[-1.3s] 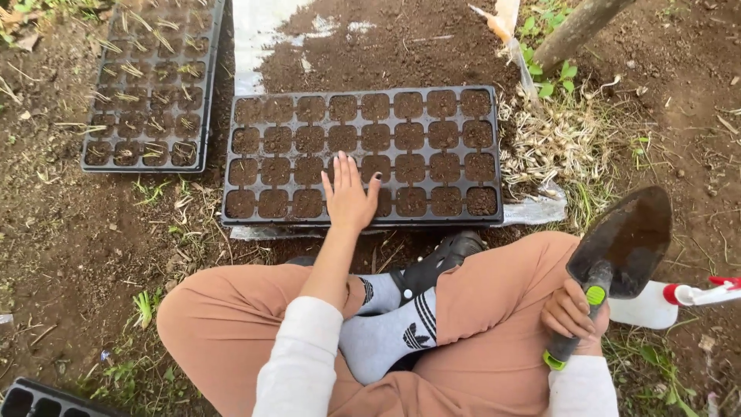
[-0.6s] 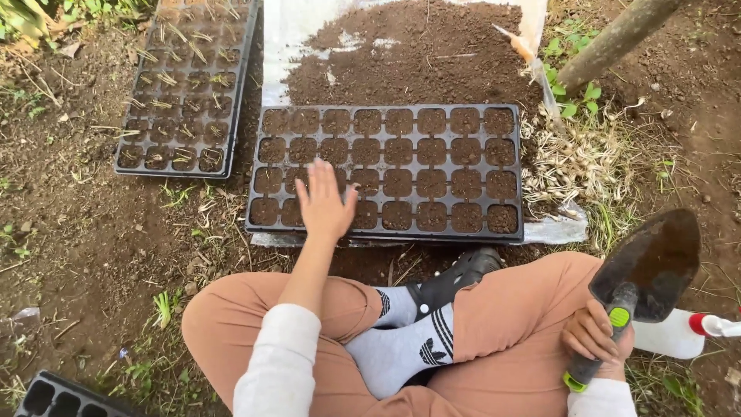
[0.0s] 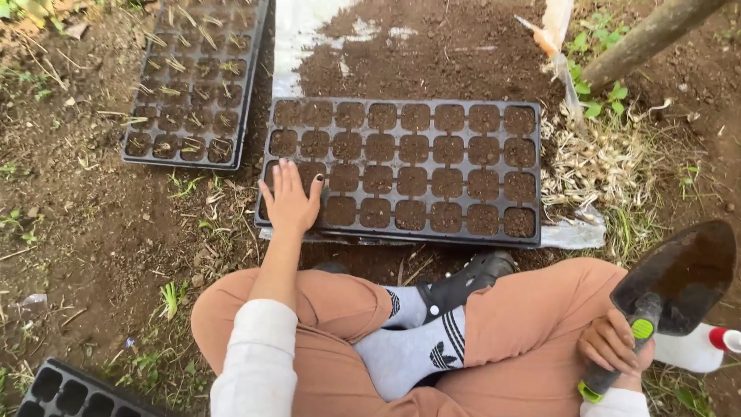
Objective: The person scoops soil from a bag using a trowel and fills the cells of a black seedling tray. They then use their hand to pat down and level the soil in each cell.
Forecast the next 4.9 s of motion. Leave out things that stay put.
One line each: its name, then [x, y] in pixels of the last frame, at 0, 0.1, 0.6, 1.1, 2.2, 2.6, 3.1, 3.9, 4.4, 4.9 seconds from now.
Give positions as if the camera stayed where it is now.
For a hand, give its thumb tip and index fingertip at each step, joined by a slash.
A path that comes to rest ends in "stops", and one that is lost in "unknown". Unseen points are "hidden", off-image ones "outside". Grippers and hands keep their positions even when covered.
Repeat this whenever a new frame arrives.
black garden trowel with green-accented handle: [653, 302] [650, 299] [653, 300] [651, 303] [644, 310] [633, 305] [630, 308] [635, 309] [642, 307] [648, 305]
left hand: [318, 179]/[290, 162] [305, 178]/[272, 164] [318, 151]/[288, 130] [362, 158]/[337, 122] [465, 172]/[446, 133] [506, 176]/[484, 135] [544, 194]/[520, 149] [500, 128]/[472, 100] [442, 132]/[411, 106] [396, 120]/[361, 91]
right hand: [643, 335]/[631, 344] [642, 332]/[629, 339] [645, 335]/[632, 342] [646, 339]/[631, 346] [628, 336]/[620, 351] [624, 324]/[613, 348] [622, 328]/[612, 350] [626, 324]/[617, 350] [635, 337]/[626, 350] [643, 341]/[629, 349]

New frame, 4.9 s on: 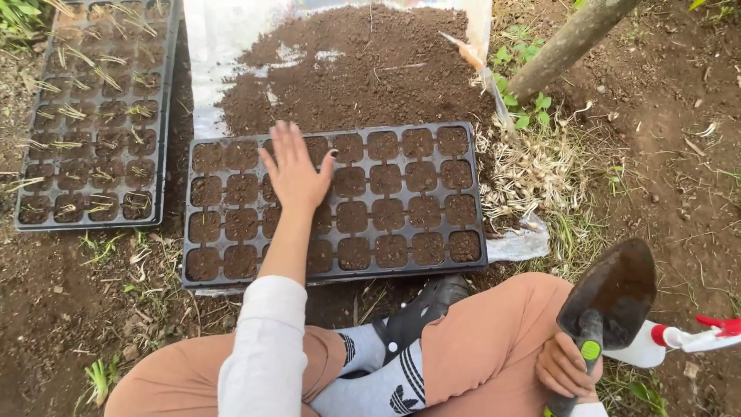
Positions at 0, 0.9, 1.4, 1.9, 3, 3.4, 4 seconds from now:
black garden trowel with green-accented handle: [595, 321] [594, 319] [602, 320] [593, 318] [572, 267] stops
white spray bottle with red nozzle: [653, 341] [653, 341] [653, 341] [653, 341] [653, 341] [650, 339] [689, 272]
left hand: [331, 152]/[291, 124] [285, 165]/[245, 140] [264, 165]/[221, 142] [243, 167]/[206, 148] outside outside [20, 310]/outside
right hand: [595, 358]/[583, 368] [590, 368]/[582, 364] [602, 354]/[590, 363] [589, 335]/[577, 355] [588, 342]/[591, 350] [633, 317]/[703, 312] [661, 228]/[736, 207]

